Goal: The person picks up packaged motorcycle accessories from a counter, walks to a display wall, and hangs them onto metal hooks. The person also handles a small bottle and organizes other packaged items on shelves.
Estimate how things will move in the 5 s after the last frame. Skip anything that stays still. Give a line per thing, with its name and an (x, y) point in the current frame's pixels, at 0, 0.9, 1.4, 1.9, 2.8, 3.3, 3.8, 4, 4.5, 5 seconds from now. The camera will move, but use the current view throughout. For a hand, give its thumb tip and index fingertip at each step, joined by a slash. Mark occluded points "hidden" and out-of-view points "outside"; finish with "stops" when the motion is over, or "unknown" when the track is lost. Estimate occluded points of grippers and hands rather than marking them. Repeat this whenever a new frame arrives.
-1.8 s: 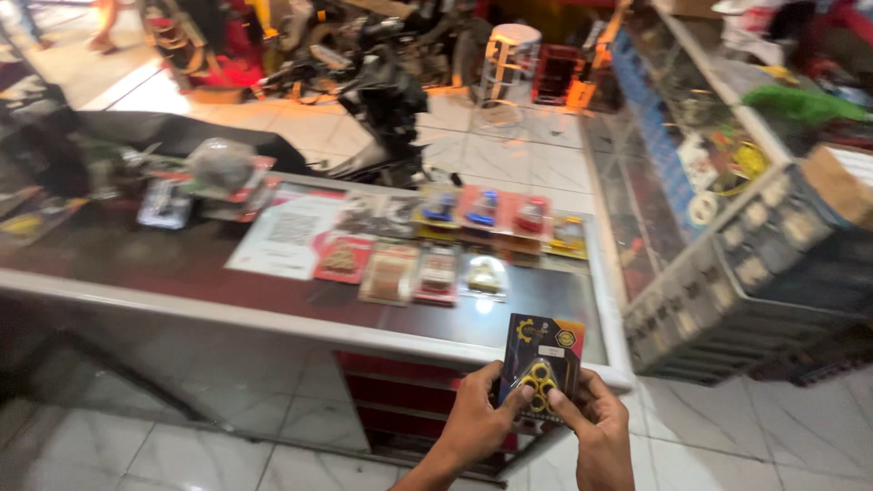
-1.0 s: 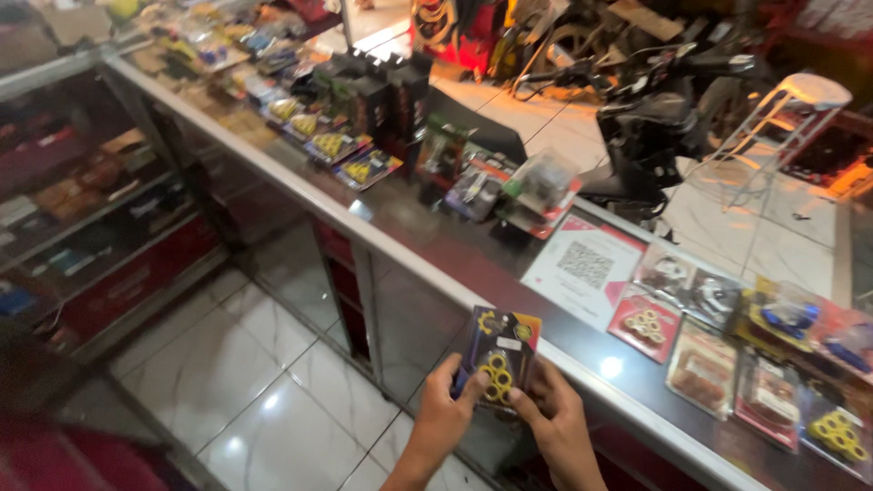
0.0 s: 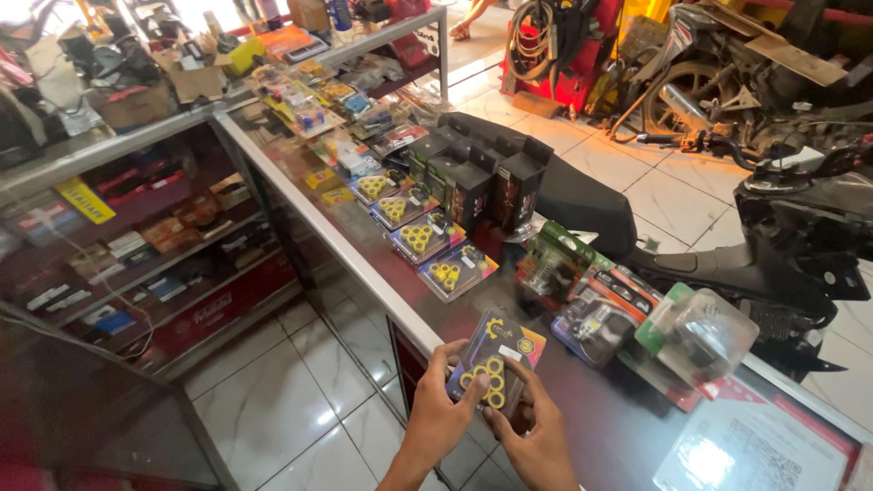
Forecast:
blister pack of yellow rollers: (494, 366) (463, 274) (462, 269) (462, 270) (462, 265) (463, 265) (463, 265) hidden hidden hidden
left hand: (486, 375)/(468, 343) (433, 282)/(433, 247) (425, 279)/(429, 248) (420, 274)/(429, 254) (420, 275)/(427, 249) (451, 306)/(462, 277) outside outside unknown
right hand: (486, 412)/(506, 355) (437, 286)/(467, 256) (443, 278)/(469, 266) (433, 283)/(471, 266) (433, 281)/(465, 258) (463, 342)/(504, 317) outside outside unknown

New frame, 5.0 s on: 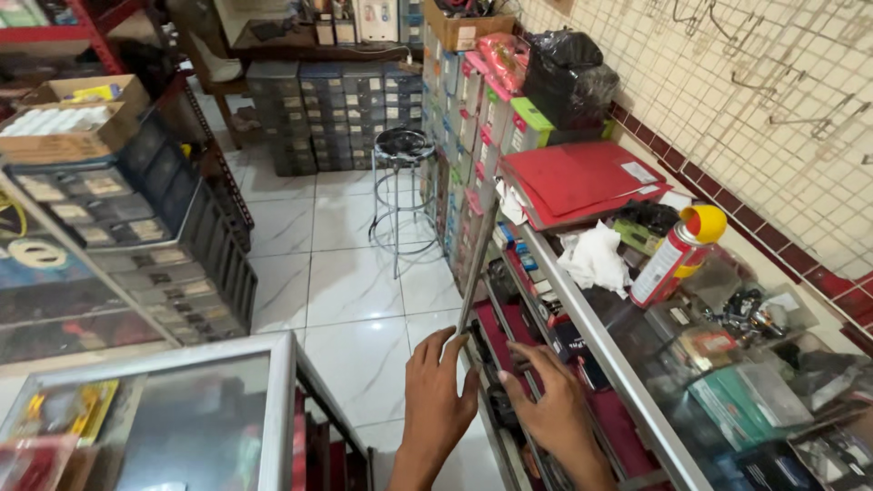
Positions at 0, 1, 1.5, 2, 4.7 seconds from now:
left hand: (475, 376)/(464, 339) (477, 164)/(474, 140) (475, 123)/(474, 102) (443, 64)/(446, 42) outside
right hand: (502, 377)/(511, 344) (498, 152)/(507, 141) (488, 121)/(498, 111) (467, 55)/(478, 49) outside

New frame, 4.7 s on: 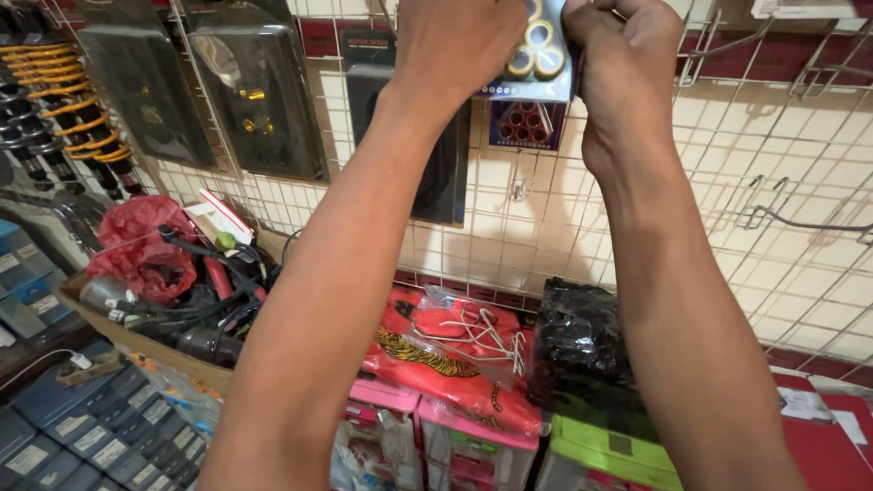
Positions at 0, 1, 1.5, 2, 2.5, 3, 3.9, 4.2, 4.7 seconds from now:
blister pack of yellow rollers: (532, 34) (555, 418) outside hidden hidden hidden hidden hidden hidden
left hand: outside/(502, 5) (542, 454)/(550, 443) outside outside unknown
right hand: (568, 2)/(566, 15) (569, 473)/(579, 456) outside unknown

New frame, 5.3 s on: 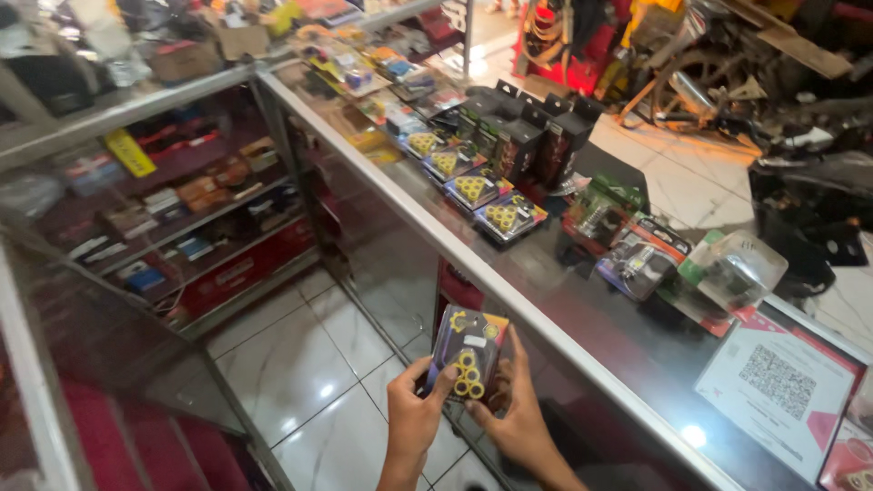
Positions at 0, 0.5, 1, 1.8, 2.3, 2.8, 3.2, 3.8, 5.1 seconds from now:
blister pack of yellow rollers: (468, 355) (507, 280) (526, 270) (527, 216) (513, 209) (509, 203) (521, 213) (539, 247) (510, 204)
left hand: (455, 366)/(452, 360) (493, 283)/(482, 261) (516, 263)/(506, 240) (504, 212)/(503, 197) (494, 207)/(491, 190) (484, 205)/(484, 184) (489, 222)/(491, 198) (503, 268)/(512, 239) (487, 212)/(489, 189)
right hand: (465, 404)/(512, 324) (501, 308)/(548, 263) (514, 297)/(544, 256) (509, 228)/(537, 212) (496, 219)/(523, 207) (491, 211)/(521, 199) (505, 225)/(530, 213) (523, 264)/(546, 258) (502, 221)/(527, 211)

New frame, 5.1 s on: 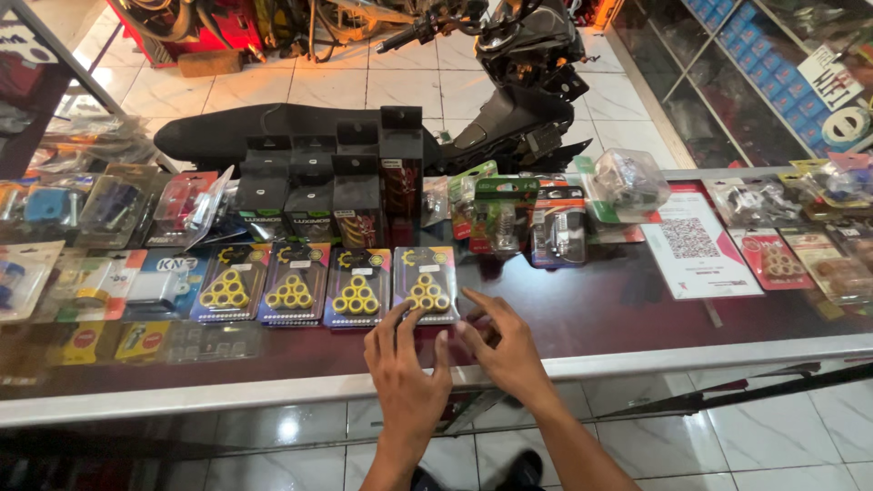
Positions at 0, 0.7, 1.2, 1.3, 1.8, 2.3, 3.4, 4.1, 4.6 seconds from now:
left hand: (442, 337)/(420, 311) (742, 411)/(751, 370) outside outside outside outside outside unknown
right hand: (457, 326)/(463, 289) (755, 412)/(769, 380) outside outside outside outside outside unknown

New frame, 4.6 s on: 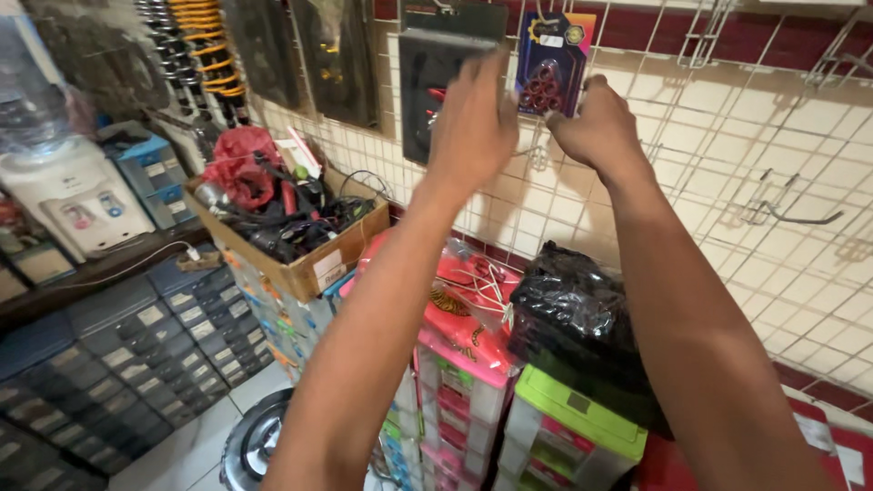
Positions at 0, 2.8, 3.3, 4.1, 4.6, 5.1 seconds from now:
blister pack of red rollers: (551, 68) (541, 55) (362, 221) outside outside hidden
left hand: (512, 99)/(501, 45) (518, 48)/(508, 39) (375, 242)/(366, 229) outside outside unknown
right hand: (548, 120)/(583, 93) outside/(571, 22) (389, 252)/(381, 218) outside outside unknown

